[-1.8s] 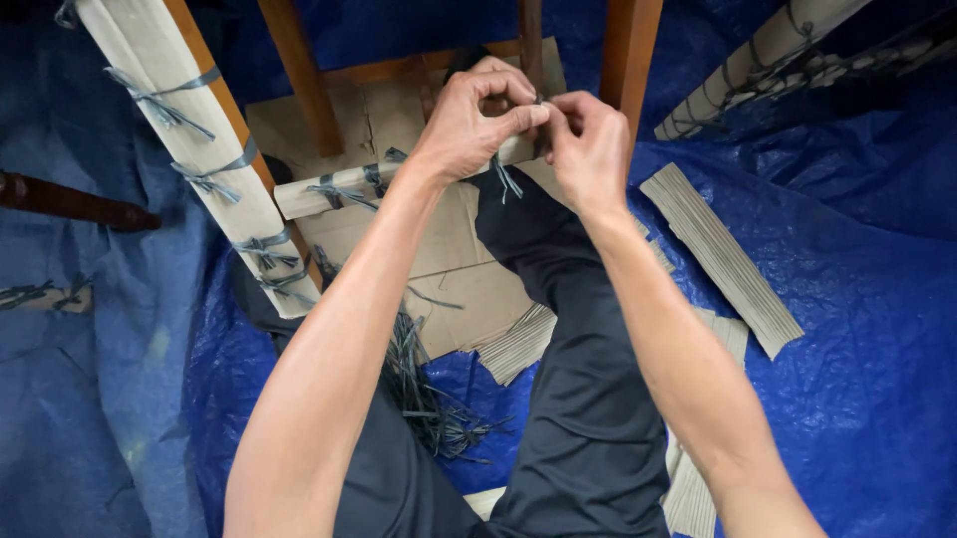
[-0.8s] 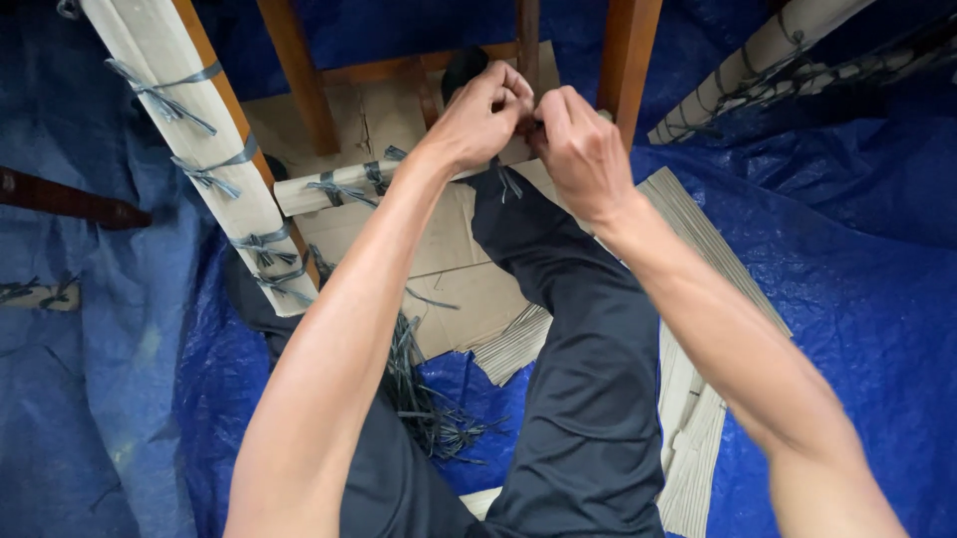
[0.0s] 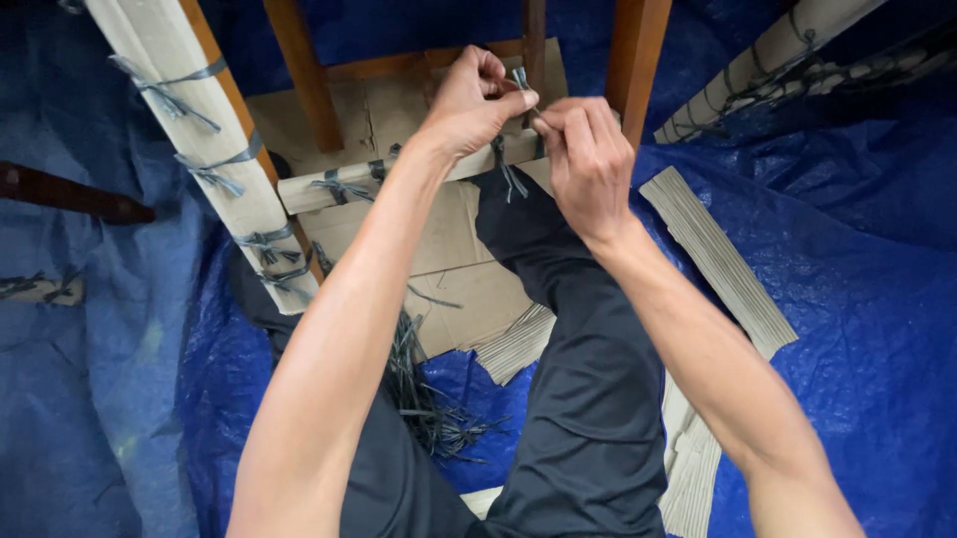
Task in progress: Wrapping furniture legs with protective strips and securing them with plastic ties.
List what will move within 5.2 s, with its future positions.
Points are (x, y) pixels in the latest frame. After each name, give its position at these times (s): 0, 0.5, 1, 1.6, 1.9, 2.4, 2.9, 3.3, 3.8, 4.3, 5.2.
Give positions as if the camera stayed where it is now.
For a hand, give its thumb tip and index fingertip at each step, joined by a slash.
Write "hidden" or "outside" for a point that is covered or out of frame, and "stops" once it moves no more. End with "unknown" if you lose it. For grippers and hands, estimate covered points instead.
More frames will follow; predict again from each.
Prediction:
grey plastic tie: (531, 108) (530, 138) (540, 125) (540, 125) (540, 125) (540, 125) (540, 125) (540, 125) (540, 125) hidden hidden
grey plastic tie: hidden hidden hidden hidden hidden (403, 336) (419, 340) (467, 302) (553, 208) (567, 146) (580, 60)
left hand: (535, 96)/(506, 72) (524, 84)/(489, 63) (422, 324)/(416, 312) (434, 363)/(417, 350) (418, 354)/(404, 347) (407, 340)/(408, 339) (411, 341)/(412, 337) (419, 354)/(418, 346) (534, 154)/(540, 132) (586, 93)/(570, 105) (558, 96)/(567, 80)
right hand: (542, 119)/(551, 121) (526, 217)/(540, 210) (481, 303)/(486, 298) (472, 313)/(479, 308) (472, 313)/(479, 308) (473, 313)/(480, 309) (429, 366)/(422, 340) (479, 272)/(474, 283) (573, 138)/(566, 138) (589, 119)/(571, 137) outside/(580, 7)

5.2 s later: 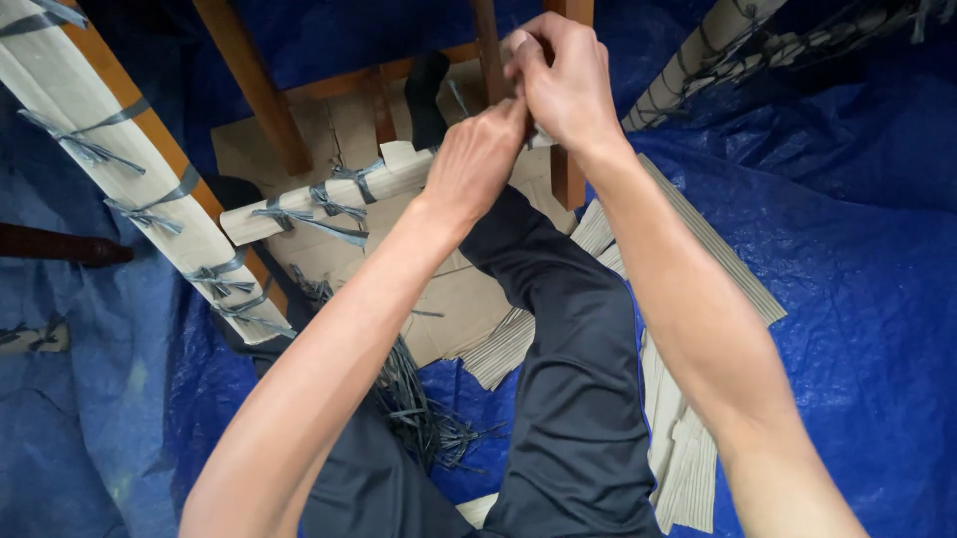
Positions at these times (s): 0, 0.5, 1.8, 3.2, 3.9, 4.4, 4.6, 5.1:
grey plastic tie: (523, 93) (531, 94) (551, 110) (533, 129) (514, 134) (523, 134) (520, 141) (526, 127)
left hand: (508, 129)/(514, 113) (525, 97)/(510, 91) (545, 118)/(535, 106) (527, 100)/(515, 110) (506, 73)/(496, 74) (529, 173)/(520, 171) (519, 161)/(533, 162) (519, 168)/(533, 172)
right hand: (520, 29)/(516, 41) (517, 162)/(518, 140) (580, 108)/(565, 123) (532, 129)/(540, 118) (538, 167)/(539, 166) (512, 105)/(524, 106) (505, 111)/(517, 110) (529, 101)/(529, 110)

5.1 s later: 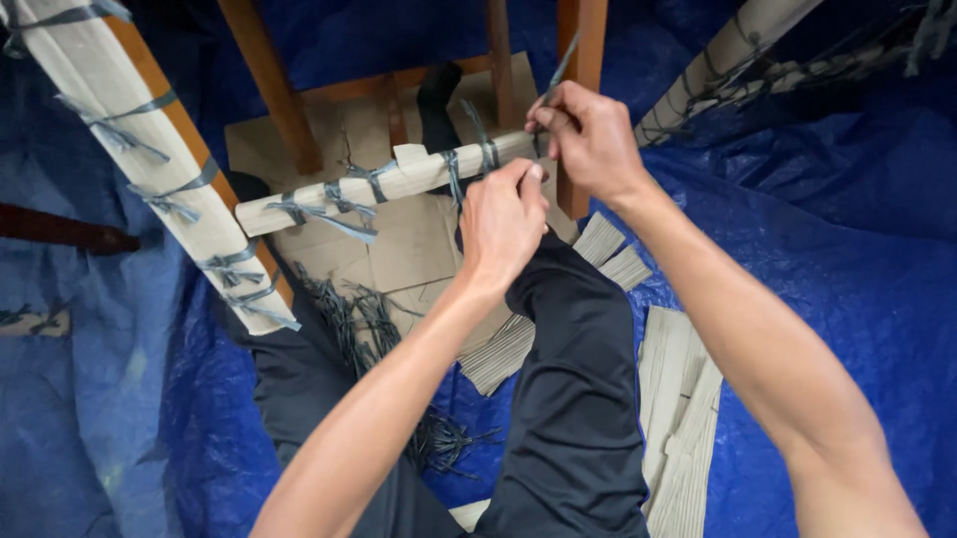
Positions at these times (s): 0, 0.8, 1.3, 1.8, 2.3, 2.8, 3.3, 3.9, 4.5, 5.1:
left hand: (531, 173)/(543, 178) (523, 90)/(511, 98) (523, 133)/(536, 90) (521, 110)/(531, 102) (526, 123)/(519, 114) (509, 125)/(510, 111) (437, 435)/(438, 421) (450, 426)/(462, 412) (467, 427)/(465, 406) (470, 442)/(466, 427)
right hand: (542, 109)/(541, 118) (534, 128)/(539, 125) (542, 138)/(544, 132) (542, 129)/(546, 115) (543, 131)/(548, 120) (556, 218)/(558, 211) (520, 288)/(524, 288) (470, 410)/(478, 407) (440, 493)/(443, 483) outside

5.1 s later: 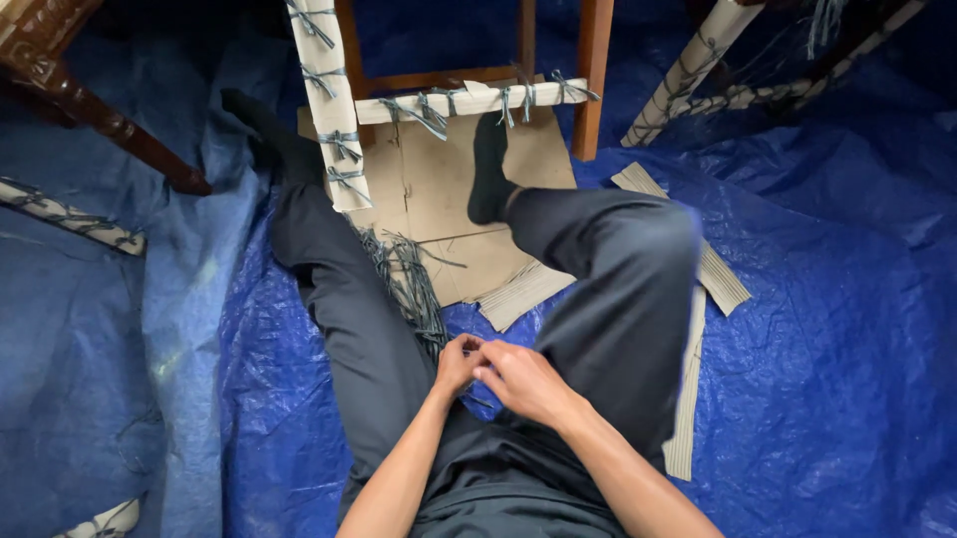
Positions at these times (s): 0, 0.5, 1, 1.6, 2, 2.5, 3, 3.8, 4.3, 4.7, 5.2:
stack of cardboard strips: (685, 396) (685, 396) (685, 396) (685, 396) (685, 396) (685, 396) (638, 263) (670, 206) (629, 218) (636, 198) (646, 168)
small pale wooden stool: (482, 391) (482, 391) (482, 391) (482, 391) (482, 391) (482, 391) (482, 391) (503, 473) (482, 473) (495, 430) (557, 379)
left hand: (485, 354)/(481, 344) (481, 355)/(483, 350) (483, 355)/(483, 349) (496, 386)/(491, 363) (503, 364)/(503, 351) (531, 366)/(531, 354) (545, 370)/(553, 357) (528, 456)/(520, 457) (546, 451)/(538, 460) (552, 405)/(548, 411) (587, 347)/(572, 349)
right hand: (477, 373)/(480, 361) (484, 414)/(488, 402) (484, 410)/(485, 394) (490, 403)/(500, 392) (657, 335)/(651, 341) (668, 366)/(715, 367) (674, 334)/(682, 325) (680, 196)/(689, 196) (663, 220)/(660, 215) (674, 210)/(673, 204) (662, 215)/(666, 202)

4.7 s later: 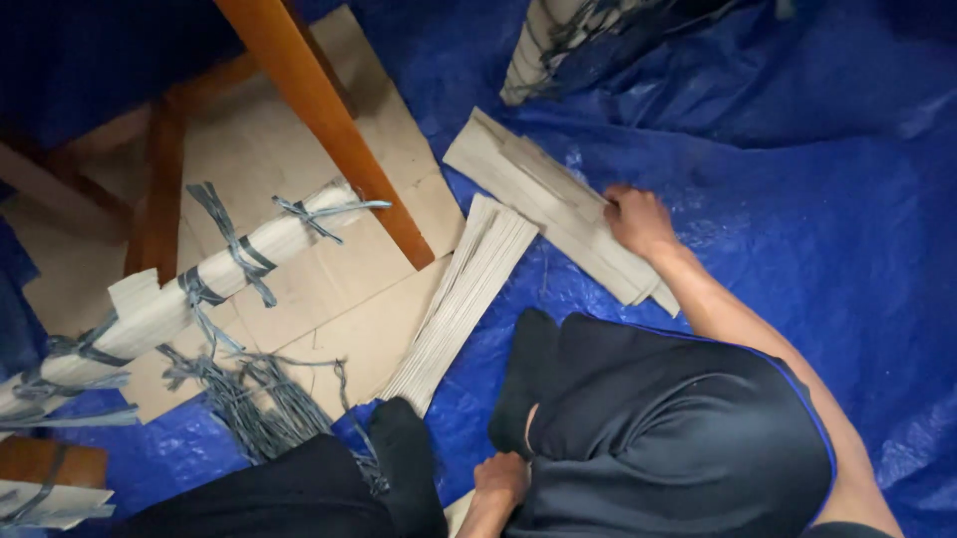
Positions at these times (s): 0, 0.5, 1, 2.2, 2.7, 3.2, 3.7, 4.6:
corrugated cardboard strip: hidden hidden hidden hidden (552, 165) (501, 311) (497, 267) (548, 116)
stack of cardboard strips: (553, 209) (545, 206) (535, 218) stops
corrugated cardboard strip: (586, 202) (586, 202) (622, 183) (485, 255) (502, 250) hidden hidden hidden
small pale wooden stool: (464, 513) (506, 489) (498, 490) stops
left hand: (516, 469)/(515, 469) (529, 451)/(514, 448) (477, 289)/(431, 258) (465, 245)/(469, 238) (463, 235)/(482, 245) (446, 243)/(468, 250) (479, 254)/(499, 259) (516, 232)/(509, 224)
right hand: (609, 207)/(607, 194) (590, 252)/(591, 231) (634, 192)/(640, 189) (556, 227)/(560, 206) (593, 206)/(594, 207) (501, 280)/(496, 274) (514, 291)/(513, 292) (554, 197)/(539, 189)

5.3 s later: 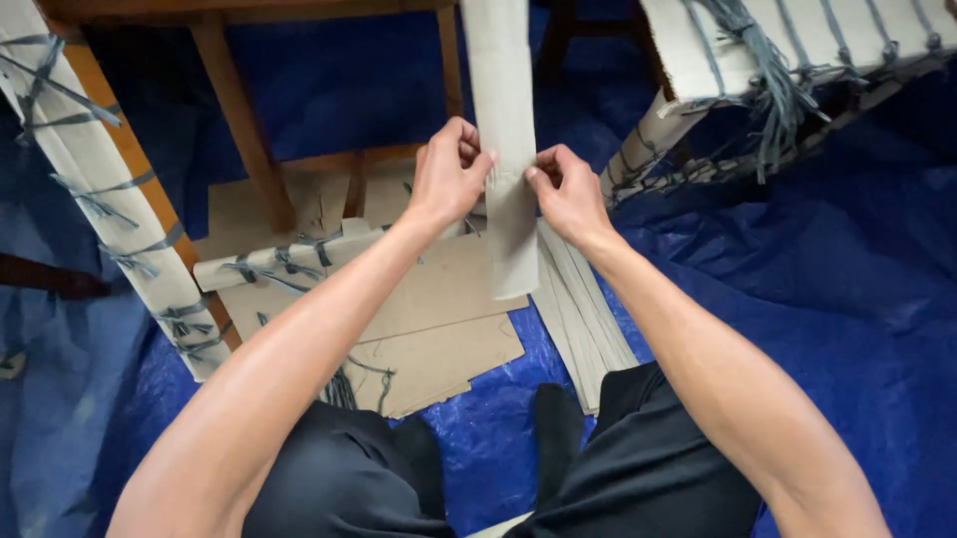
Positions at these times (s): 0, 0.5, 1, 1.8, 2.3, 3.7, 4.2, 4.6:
grey plastic tie: hidden hidden hidden hidden hidden hidden (304, 447) (166, 449)
corrugated cardboard strip: (505, 142) (506, 169) (504, 172) (504, 166) (512, 172) hidden hidden hidden
left hand: (493, 157)/(475, 157) (492, 151)/(474, 149) (499, 152)/(480, 150) (497, 164)/(482, 153) (501, 184)/(485, 158) (312, 439)/(308, 442) (299, 444)/(302, 444) (157, 469)/(172, 462)
right hand: (529, 173)/(535, 169) (513, 182)/(529, 146) (503, 208)/(511, 168) (492, 218)/(511, 209) (498, 225)/(522, 203) unknown

